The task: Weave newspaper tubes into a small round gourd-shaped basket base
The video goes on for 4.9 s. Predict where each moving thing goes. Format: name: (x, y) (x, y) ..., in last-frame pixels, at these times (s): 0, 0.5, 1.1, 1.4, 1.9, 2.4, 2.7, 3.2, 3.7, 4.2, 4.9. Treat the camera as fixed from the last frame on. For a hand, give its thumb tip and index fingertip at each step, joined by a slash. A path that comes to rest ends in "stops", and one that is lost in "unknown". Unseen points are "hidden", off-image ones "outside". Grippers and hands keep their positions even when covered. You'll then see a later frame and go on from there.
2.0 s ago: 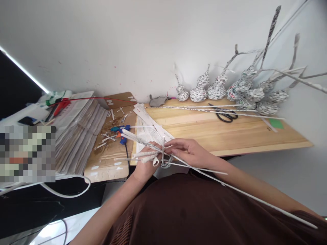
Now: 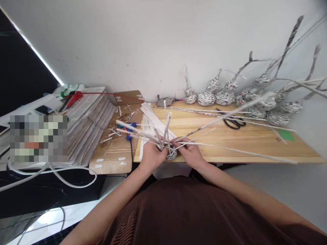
woven newspaper basket with long tube spokes: (172, 152) (176, 153) (179, 158) (180, 157) (175, 159) (173, 159) stops
left hand: (167, 146)/(167, 143) (169, 148)/(169, 146) (176, 153)/(178, 152) (177, 149)/(180, 149) (175, 150)/(173, 149) (171, 152)/(169, 152) (170, 151)/(171, 148) (169, 150)/(172, 150) (169, 150)/(172, 149) (168, 149)/(171, 150) (166, 149)/(169, 151)
right hand: (173, 142)/(172, 143) (175, 142)/(177, 142) (176, 147)/(179, 146) (177, 145)/(178, 145) (174, 147)/(175, 148) (173, 147)/(172, 148) (175, 149)/(173, 149) (175, 150)/(174, 149) (176, 150)/(175, 150) (175, 149)/(178, 149) (181, 147)/(179, 156)

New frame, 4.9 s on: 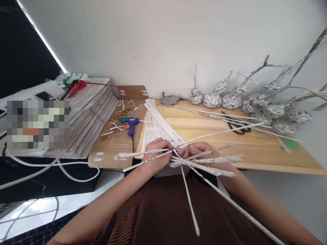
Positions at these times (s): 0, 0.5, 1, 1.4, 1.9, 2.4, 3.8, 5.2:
left hand: (169, 149)/(173, 151) (171, 149)/(172, 152) (172, 149)/(171, 151) (174, 150)/(177, 152) (179, 153)/(180, 157) (176, 150)/(178, 148) (174, 152)/(173, 156) (174, 154)/(173, 157)
right hand: (187, 148)/(183, 157) (196, 159)/(178, 156) (174, 151)/(174, 150) (183, 142)/(181, 140) (180, 156)/(178, 151) (180, 155)/(175, 154) (181, 152)/(176, 150) (182, 149)/(187, 155)

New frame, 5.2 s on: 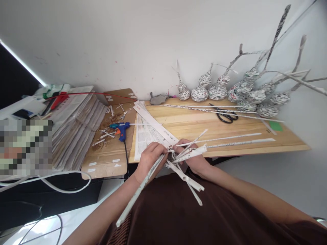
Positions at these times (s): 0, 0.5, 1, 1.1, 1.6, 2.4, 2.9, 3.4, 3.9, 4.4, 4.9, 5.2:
left hand: (166, 152)/(166, 155) (166, 153)/(168, 155) (170, 155)/(171, 158) (169, 154)/(171, 158) (168, 153)/(170, 156) (162, 151)/(166, 153) (163, 150)/(167, 142) (163, 149)/(165, 146) (163, 149)/(163, 153) (165, 150)/(169, 150) (169, 151)/(171, 156) (170, 153)/(174, 155)
right hand: (173, 147)/(179, 151) (175, 148)/(176, 151) (171, 147)/(174, 150) (171, 148)/(175, 150) (174, 151)/(174, 154) (177, 149)/(175, 149) (175, 152)/(172, 153) (172, 153)/(170, 154) (171, 144)/(172, 145) stops

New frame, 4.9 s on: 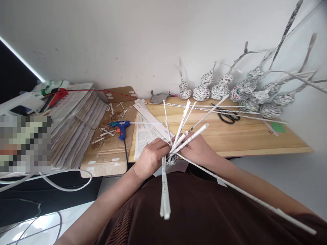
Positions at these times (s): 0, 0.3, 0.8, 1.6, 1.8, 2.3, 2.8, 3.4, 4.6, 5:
woven newspaper basket with long tube spokes: (172, 157) (171, 158) (170, 159) (170, 161) (169, 155) (168, 151) (169, 153) stops
left hand: (170, 151)/(171, 156) (171, 153)/(174, 155) (168, 152)/(171, 154) (166, 149)/(167, 154) (164, 146)/(165, 147) (163, 146)/(163, 147) (163, 147)/(163, 149) (163, 144)/(163, 148) (163, 145)/(165, 146) (163, 146)/(168, 146)
right hand: (176, 144)/(172, 150) (174, 144)/(173, 148) (171, 144)/(169, 147) (171, 151)/(165, 151) (182, 135)/(178, 135) (172, 141)/(171, 143) (167, 143)/(169, 144) (172, 145)/(169, 143) (173, 138)/(174, 139) (173, 144)/(172, 143)

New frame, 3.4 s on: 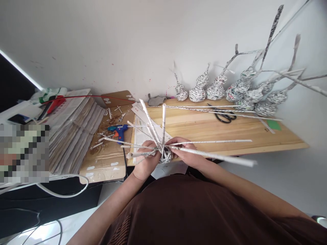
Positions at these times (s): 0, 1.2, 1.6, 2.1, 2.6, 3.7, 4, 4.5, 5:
woven newspaper basket with long tube spokes: (166, 154) (168, 154) (168, 156) (169, 157) (169, 156) (170, 159) (170, 156) (170, 158) (168, 155)
left hand: (161, 147)/(161, 150) (161, 147)/(163, 148) (161, 148)/(165, 148) (164, 149)/(167, 152) (161, 149)/(162, 147) (162, 157)/(167, 157) (164, 152)/(164, 149) (164, 151)/(165, 150) (164, 148)/(164, 151)
right hand: (169, 147)/(167, 145) (170, 140)/(171, 140) (170, 146)/(169, 145) (170, 147)/(170, 147) (173, 148)/(169, 147) (171, 144)/(168, 147) (172, 142)/(169, 145) (173, 145)/(170, 148) (168, 152)/(172, 150)

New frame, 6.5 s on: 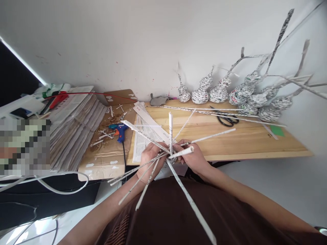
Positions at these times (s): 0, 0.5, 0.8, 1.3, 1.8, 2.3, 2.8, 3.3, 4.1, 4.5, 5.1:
left hand: (167, 150)/(167, 150) (167, 150)/(168, 150) (168, 150)/(170, 151) (167, 149)/(169, 151) (167, 149)/(170, 147) (170, 152)/(168, 140) (168, 151)/(169, 144) (167, 148)/(171, 149) (170, 151)/(178, 152) (165, 149)/(166, 147) (164, 149)/(167, 144)
right hand: (173, 144)/(175, 148) (175, 145)/(176, 146) (174, 141)/(172, 144) (171, 143)/(172, 147) (175, 152)/(172, 151) (167, 156)/(169, 153) (169, 158)/(171, 156) (176, 146)/(177, 146) (172, 142)/(174, 145) (173, 142)/(170, 145) (169, 148)/(165, 148)

